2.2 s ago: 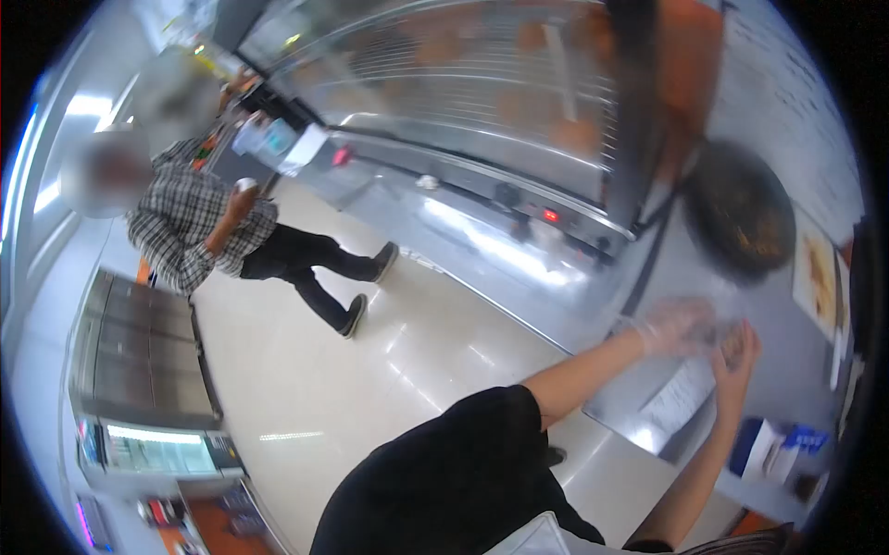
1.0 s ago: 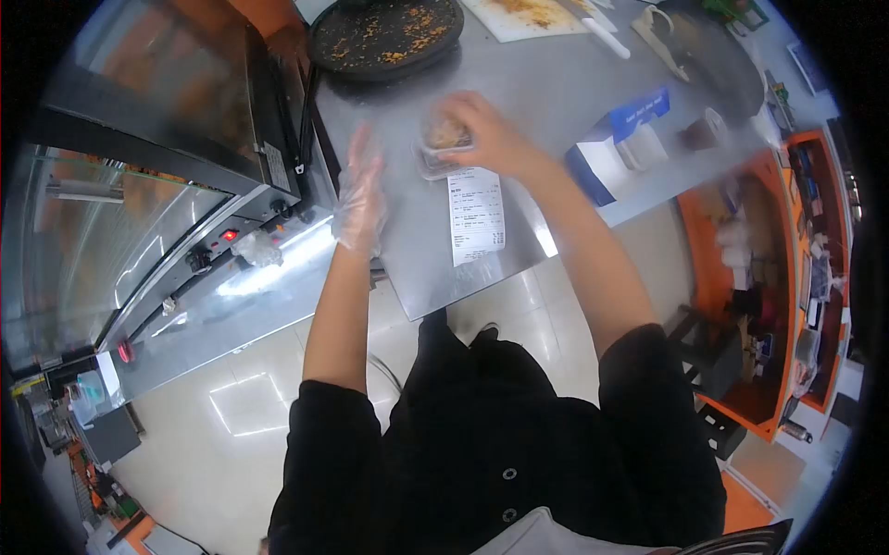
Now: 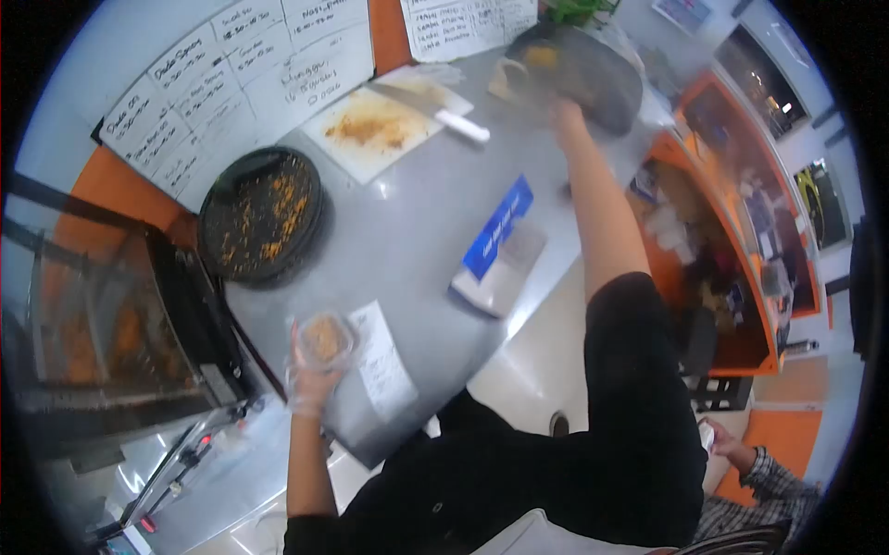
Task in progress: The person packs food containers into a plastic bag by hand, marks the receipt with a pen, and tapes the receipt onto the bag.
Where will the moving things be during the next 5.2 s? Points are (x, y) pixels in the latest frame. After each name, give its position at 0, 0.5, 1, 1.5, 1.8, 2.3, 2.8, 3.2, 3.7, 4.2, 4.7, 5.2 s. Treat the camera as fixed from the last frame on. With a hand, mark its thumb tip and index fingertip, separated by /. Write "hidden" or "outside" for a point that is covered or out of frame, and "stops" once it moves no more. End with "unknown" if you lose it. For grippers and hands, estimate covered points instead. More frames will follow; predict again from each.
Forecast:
clear lidded tub of fried food: (325, 337) (324, 345) (326, 341) (341, 366) stops
black and cream tape dispenser: (525, 89) (518, 87) (487, 56) (343, 251) (361, 254) (372, 272) stops
left hand: (348, 361)/(296, 320) (349, 345)/(338, 333) (341, 369)/(295, 325) (326, 391)/(290, 343) (316, 383)/(283, 337) (305, 327)/(290, 294) (302, 358)/(284, 334) (311, 397)/(297, 373) (304, 495)/(293, 472) (288, 537)/(282, 507) (314, 541)/(306, 513) (434, 535)/(443, 515)
right hand: (549, 102)/(558, 100) (527, 104)/(544, 96) (503, 76)/(531, 62) (345, 278)/(383, 257) (361, 285)/(394, 273) (374, 252)/(383, 243) (371, 251)/(378, 241) (415, 399)/(411, 380) unknown

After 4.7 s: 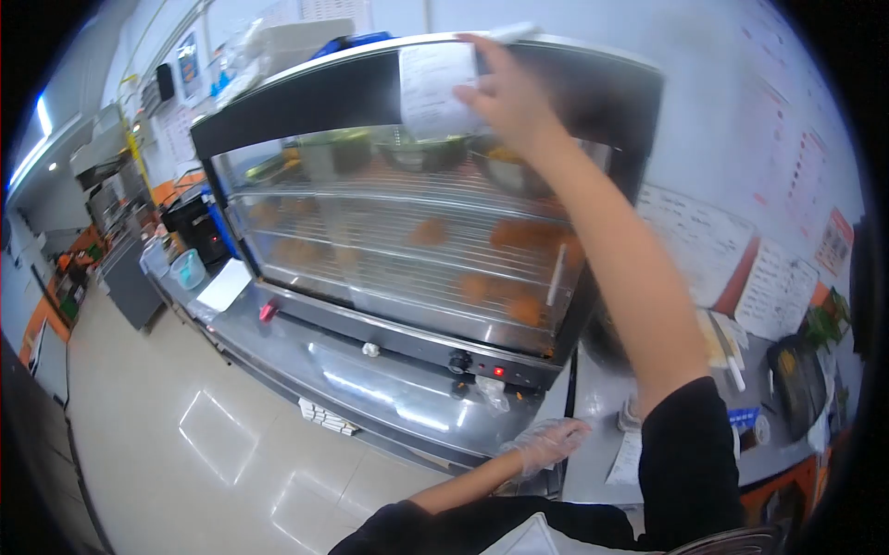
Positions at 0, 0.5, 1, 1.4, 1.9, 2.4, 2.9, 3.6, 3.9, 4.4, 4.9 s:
clear lidded tub of fried food: (632, 411) (632, 411) (632, 411) (632, 411) (632, 411) (632, 411) (634, 412) (635, 409) (625, 410) (656, 429) (663, 439)
white paper receipt: (440, 89) (776, 380) (787, 441) (714, 489) (714, 484) (715, 476) stops
left hand: (587, 440)/(585, 429) (636, 504)/(647, 497) (684, 482)/(697, 473) (688, 471)/(698, 465) (687, 466)/(691, 462) (687, 475)/(703, 467) (645, 417)/(660, 396) (651, 408)/(660, 386) (646, 426)/(653, 393) (677, 423)/(661, 418) (670, 434)/(667, 443)
right hand: (458, 86)/(461, 50) (779, 391)/(799, 363) (789, 451)/(803, 436) (714, 501)/(721, 489) (716, 492)/(720, 480) (723, 491)/(727, 484) (733, 531)/(737, 525) (659, 422)/(667, 413) (644, 416)/(645, 419) (684, 421)/(678, 416) (687, 435)/(683, 427)

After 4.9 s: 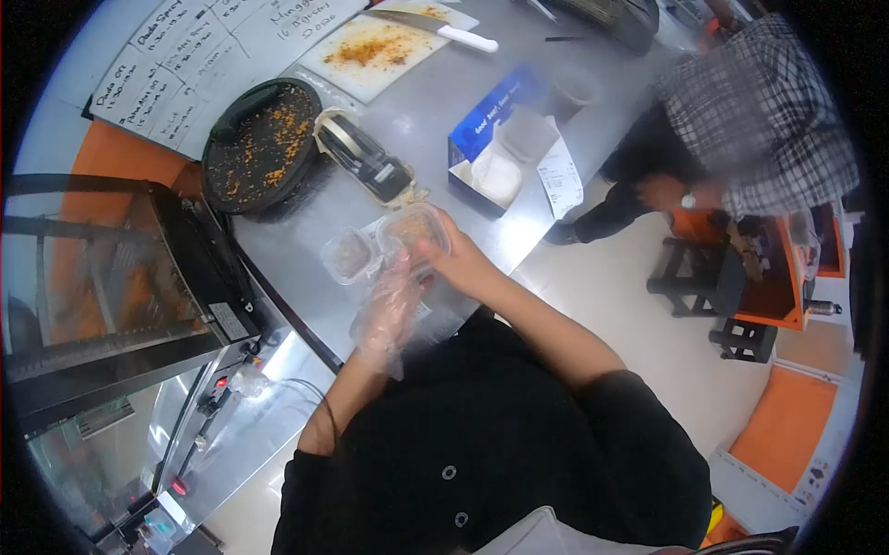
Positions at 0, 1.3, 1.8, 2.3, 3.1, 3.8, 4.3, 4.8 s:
clear lidded tub of fried food: (414, 233) (355, 245) (377, 249) (425, 227) (403, 228) (404, 229) (404, 212) (404, 201)
left hand: (399, 251)/(421, 242) (338, 247)/(351, 233) (364, 247)/(375, 231) (411, 222)/(425, 213) (392, 236)/(409, 223) (393, 231)/(411, 216) (385, 213)/(406, 203) (387, 200)/(410, 192)
right hand: (423, 238)/(417, 209) (435, 221)/(429, 212) (566, 206)/(569, 190) (459, 213)/(446, 200) (369, 185)/(381, 181) (402, 217)/(415, 213) (427, 240)/(436, 242) (432, 218)/(438, 212)

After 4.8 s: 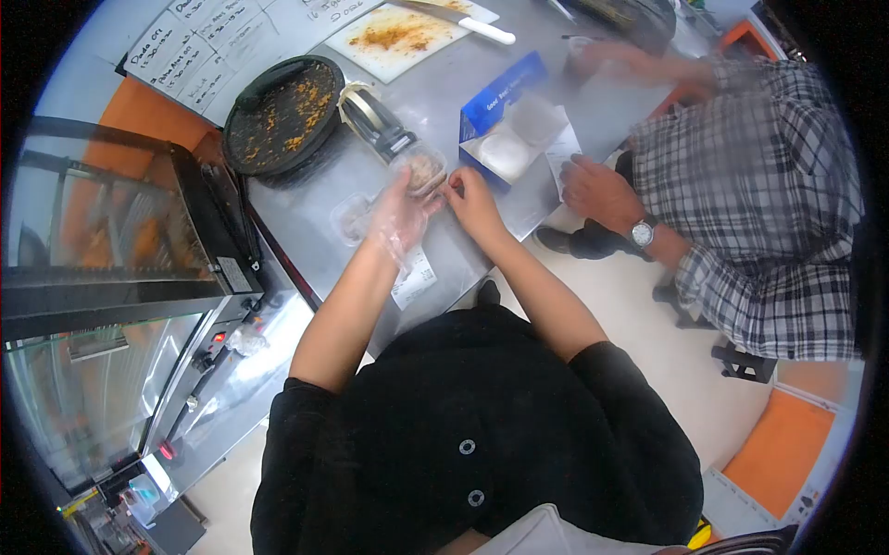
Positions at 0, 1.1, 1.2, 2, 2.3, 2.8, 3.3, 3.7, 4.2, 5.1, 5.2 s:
clear lidded tub of fried food: (421, 171) (429, 192) (428, 192) (439, 191) (448, 199) (470, 260) (291, 247) (294, 235) (298, 240) (306, 249) (306, 249)
clear lidded tub of dark sauce: (356, 221) (356, 221) (356, 221) (356, 221) (356, 221) (356, 221) (356, 221) (356, 221) (362, 216) (430, 186) (435, 190)
white paper receipt: (413, 276) (413, 276) (413, 276) (413, 276) (413, 276) (413, 276) (413, 276) (382, 255) (380, 294) stops
left hand: (406, 166)/(427, 162) (423, 186)/(433, 181) (424, 184)/(434, 180) (435, 187)/(441, 188) (440, 198)/(442, 195) (468, 265)/(457, 250) (270, 256)/(285, 245) (280, 237)/(262, 234) (361, 249)/(335, 201) (424, 200)/(415, 185) (428, 200)/(418, 187)
right hand: (446, 188)/(452, 183) (408, 153)/(416, 164) (406, 157)/(415, 165) (408, 160)/(412, 164) (424, 173)/(422, 174) (454, 248)/(444, 243) (457, 134)/(445, 72) (381, 268)/(369, 256) (408, 247)/(402, 229) (412, 136)/(424, 133) (427, 163)/(438, 162)

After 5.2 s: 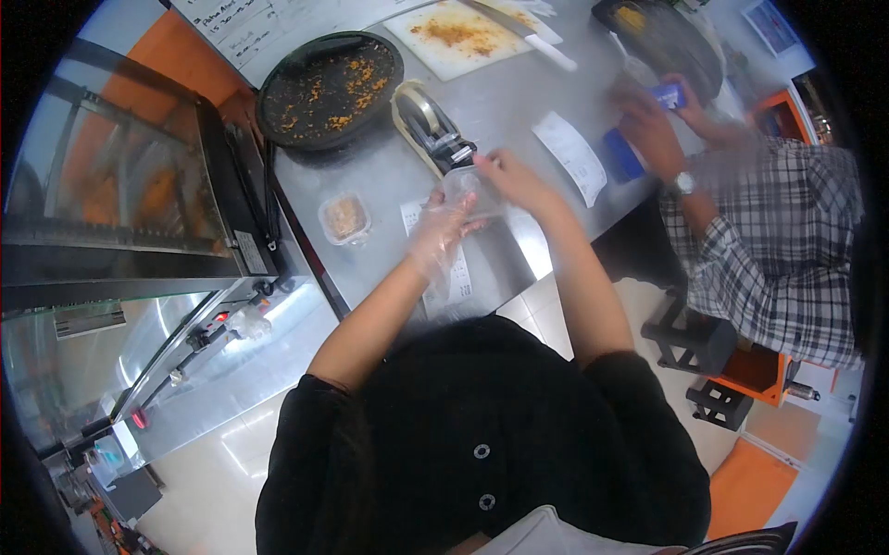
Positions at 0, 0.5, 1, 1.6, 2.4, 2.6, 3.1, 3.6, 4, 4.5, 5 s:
clear lidded tub of fried food: (343, 218) (343, 218) (343, 218) (343, 218) (343, 218) (343, 218) (343, 218) (343, 218) (339, 231) (333, 247) (328, 245)
clear lidded tub of dark sauce: (472, 193) (473, 206) (464, 196) (469, 191) (473, 193) (472, 197) (474, 219) (448, 194) (358, 195) (327, 229) (326, 233)
left hand: (475, 191)/(462, 181) (461, 205)/(466, 204) (458, 196)/(466, 196) (456, 186)/(474, 191) (464, 188)/(476, 196) (461, 194)/(469, 196) (462, 222)/(462, 220) (420, 228)/(424, 203) (332, 210)/(336, 197) (328, 269)/(287, 226) (332, 267)/(301, 218)
right hand: (477, 156)/(484, 160) (476, 145)/(475, 140) (448, 146)/(457, 154) (488, 224)/(492, 233) (480, 156)/(480, 162) (476, 162)/(481, 169) (452, 174)/(455, 182) (454, 212)/(444, 207) (360, 196)/(359, 175) (356, 202)/(367, 182) (334, 279)/(343, 269)

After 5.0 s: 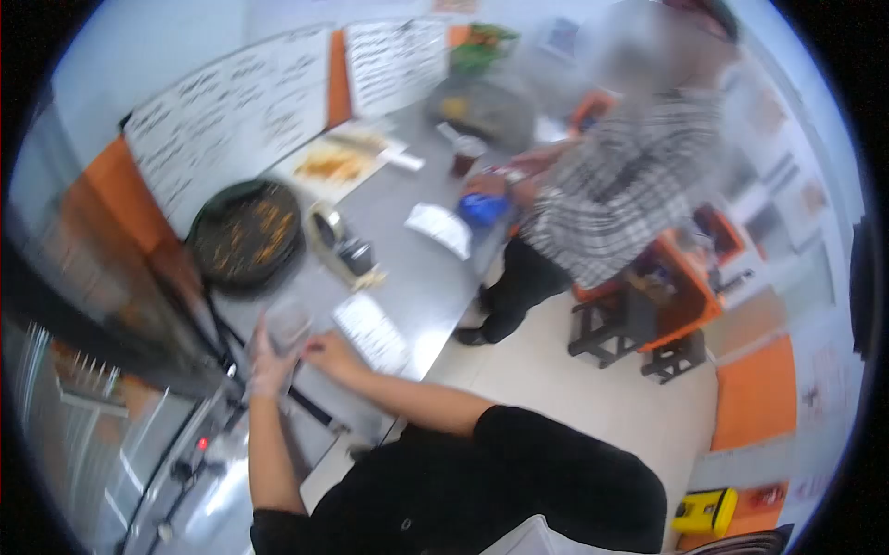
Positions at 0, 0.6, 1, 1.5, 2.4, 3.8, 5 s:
clear lidded tub of fried food: (289, 333) (286, 335) (289, 337) (291, 329) (333, 316) stops
clear lidded tub of dark sauce: (288, 321) (285, 320) (286, 319) (294, 309) (337, 298) stops
left hand: (299, 348)/(266, 311) (297, 351)/(271, 323) (297, 361)/(262, 327) (304, 342)/(280, 317) (339, 424)/(331, 400) outside (213, 553)/(208, 549)
right hand: (304, 357)/(307, 350) (304, 350)/(310, 352) (338, 365)/(337, 348) (393, 362)/(392, 340) (326, 404)/(324, 387) (187, 525)/(189, 521) (476, 517)/(467, 511)

